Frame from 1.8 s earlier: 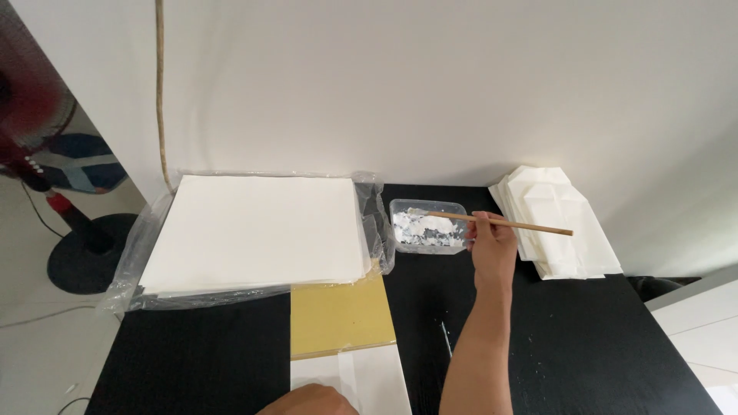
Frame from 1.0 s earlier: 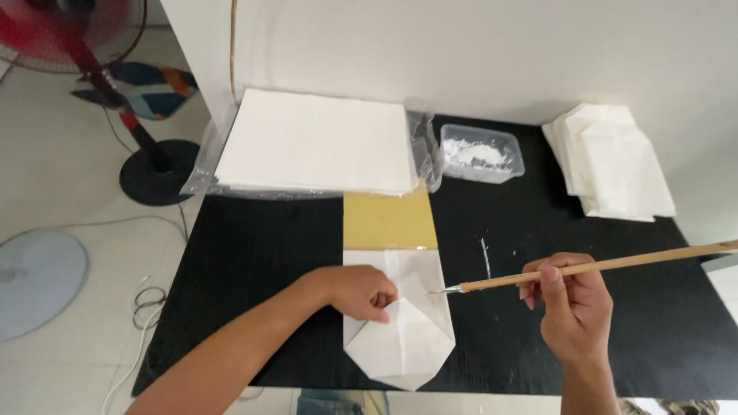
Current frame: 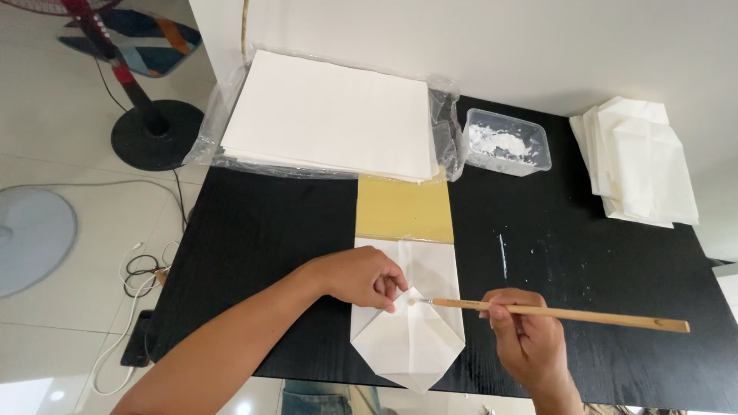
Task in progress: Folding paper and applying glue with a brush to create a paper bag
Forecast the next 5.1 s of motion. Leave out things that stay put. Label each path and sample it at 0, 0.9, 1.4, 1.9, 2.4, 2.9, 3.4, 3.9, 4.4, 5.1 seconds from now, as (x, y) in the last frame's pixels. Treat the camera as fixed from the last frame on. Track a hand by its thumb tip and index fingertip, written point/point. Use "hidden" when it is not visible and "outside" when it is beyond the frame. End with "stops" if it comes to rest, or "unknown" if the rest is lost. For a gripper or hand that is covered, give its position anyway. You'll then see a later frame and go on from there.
long wooden glue brush: (548, 312) (540, 322) (563, 337) (545, 325) (518, 350) (535, 370) (526, 360) (543, 378) (572, 375) (509, 353)
left hand: (390, 313)/(402, 294) (389, 311)/(384, 307) (390, 311)/(381, 307) (392, 312)/(385, 307) (394, 302)/(387, 304) (393, 301)/(384, 304) (396, 298)/(390, 300) stops
right hand: (493, 307)/(494, 301) (485, 315)/(487, 308) (509, 322)/(508, 316) (493, 313)/(494, 305) (504, 341)/(505, 332) (500, 352)/(499, 348) (504, 328)/(503, 335) (517, 347)/(512, 354) (531, 342)/(526, 349) (476, 334)/(475, 340)

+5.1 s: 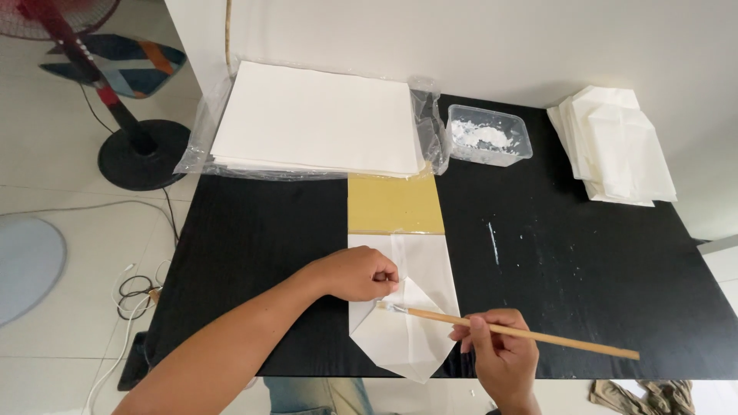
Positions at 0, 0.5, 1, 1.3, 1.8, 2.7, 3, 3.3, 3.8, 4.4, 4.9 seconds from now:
long wooden glue brush: (507, 331) (537, 330) (573, 337) (521, 329) (557, 336) (541, 340) (571, 351) (519, 355) (477, 358) stops
left hand: (395, 286)/(390, 294) (396, 286)/(391, 295) (397, 285)/(393, 293) (395, 283)/(392, 289) (396, 283)/(391, 290) (393, 287)/(396, 290) (389, 289)/(393, 292) (387, 287)/(399, 293) (391, 292)/(405, 297) (392, 294)/(413, 296) (394, 294)/(413, 292)
right hand: (474, 316)/(473, 322) (501, 312)/(497, 318) (532, 314)/(527, 324) (487, 312)/(484, 318) (523, 316)/(518, 325) (511, 318)/(506, 323) (528, 322)/(525, 326) (508, 343)/(515, 342) (464, 346)/(472, 344) (470, 350)/(480, 348) (467, 348)/(470, 348)

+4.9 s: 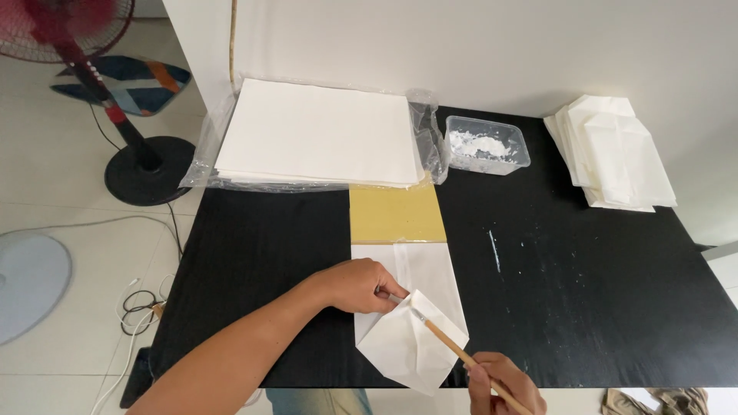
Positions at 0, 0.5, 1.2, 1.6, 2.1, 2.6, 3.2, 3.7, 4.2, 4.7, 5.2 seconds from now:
long wooden glue brush: (479, 369) (485, 361) (492, 359) (492, 359) (484, 363) (465, 375) (515, 376) (470, 373) (507, 369) (454, 376) (502, 371)
left hand: (394, 306)/(414, 303) (394, 306)/(414, 305) (392, 305)/(415, 303) (393, 305)/(412, 303) (390, 306)/(409, 313) (388, 306)/(404, 314) (395, 301)/(412, 304) (386, 307)/(410, 311) stops
right hand: (469, 360)/(472, 360) (483, 353)/(484, 350) (485, 345)/(474, 342) (490, 346)/(479, 342) (488, 358)/(474, 354) (451, 359)/(446, 358) (508, 357)/(498, 357) (452, 350)/(449, 351) (500, 346)/(492, 350) (440, 353)/(435, 354) (497, 352)/(491, 357)

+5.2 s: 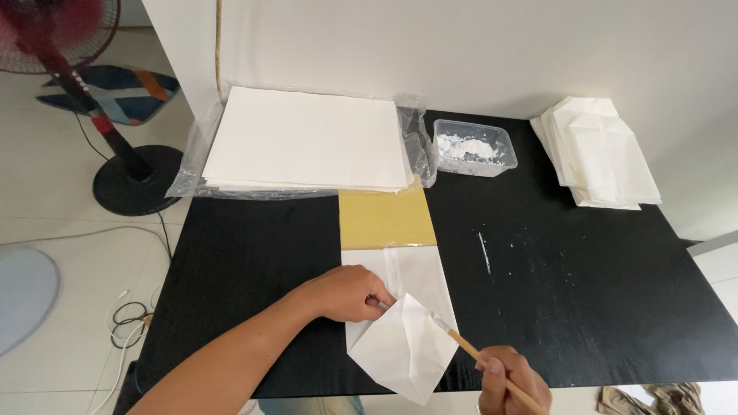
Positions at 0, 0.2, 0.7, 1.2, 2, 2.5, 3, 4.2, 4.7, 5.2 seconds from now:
long wooden glue brush: (494, 372) (472, 376) (449, 376) (488, 375) (486, 372) (455, 376) (464, 376) (461, 365) (483, 373) (471, 375)
left hand: (380, 310)/(399, 319) (381, 310)/(400, 321) (382, 311)/(396, 323) (377, 307)/(382, 329) (380, 308)/(388, 329) (380, 309)/(398, 325) (384, 310)/(402, 325) (388, 311)/(363, 317) (382, 308)/(387, 328) (382, 308)/(393, 327)
right hand: (488, 354)/(482, 359) (459, 356)/(456, 359) (440, 355)/(433, 356) (480, 356)/(473, 358) (477, 353)/(472, 353) (455, 359)/(444, 362) (452, 350)/(443, 353) (461, 349)/(447, 351) (487, 363)/(478, 366) (470, 362)/(466, 368)

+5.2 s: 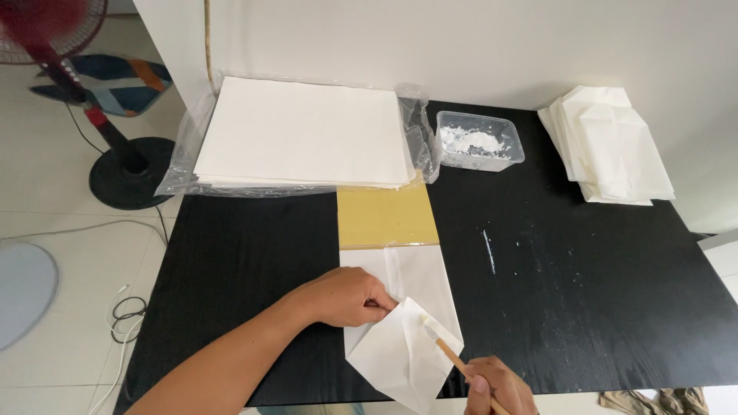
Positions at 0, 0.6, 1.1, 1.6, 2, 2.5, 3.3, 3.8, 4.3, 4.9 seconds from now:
long wooden glue brush: (473, 380) (437, 383) (471, 383) (440, 391) (478, 378) (473, 370) (475, 365) (484, 371) (446, 382) (454, 385)
left hand: (381, 310)/(392, 329) (384, 314)/(400, 321) (381, 311)/(398, 325) (378, 312)/(397, 326) (380, 310)/(401, 324) (386, 313)/(399, 324) (384, 313)/(407, 313) (385, 312)/(400, 326) (381, 310)/(400, 328) (384, 312)/(405, 323)
right hand: (472, 367)/(468, 372) (436, 370)/(427, 371) (468, 369)/(464, 368) (440, 376)/(429, 376) (481, 365)/(470, 369) (492, 362)/(474, 367) (483, 353)/(470, 353) (501, 368)/(487, 368) (456, 376)/(444, 375) (456, 373)/(446, 373)

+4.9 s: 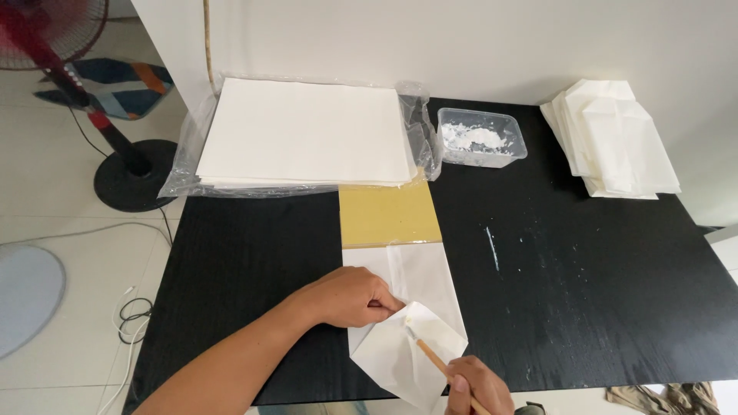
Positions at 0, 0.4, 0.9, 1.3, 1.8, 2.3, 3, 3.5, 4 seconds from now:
long wooden glue brush: (457, 382) (453, 377) (573, 223) (520, 161) (515, 165) stops
left hand: (387, 309)/(408, 320) (384, 310)/(403, 321) (384, 313)/(399, 330) (385, 313)/(400, 329) (387, 310)/(366, 319) (398, 355)/(408, 312) (403, 344)/(398, 304) (401, 340)/(400, 326) (393, 363)/(415, 339)
right hand: (459, 369)/(449, 369) (467, 368)/(451, 372) (533, 193)/(536, 192) (495, 154)/(498, 158) (501, 198)/(523, 183) (438, 340)/(431, 308) (435, 333)/(434, 315) (439, 329)/(425, 321) (445, 363)/(418, 340)

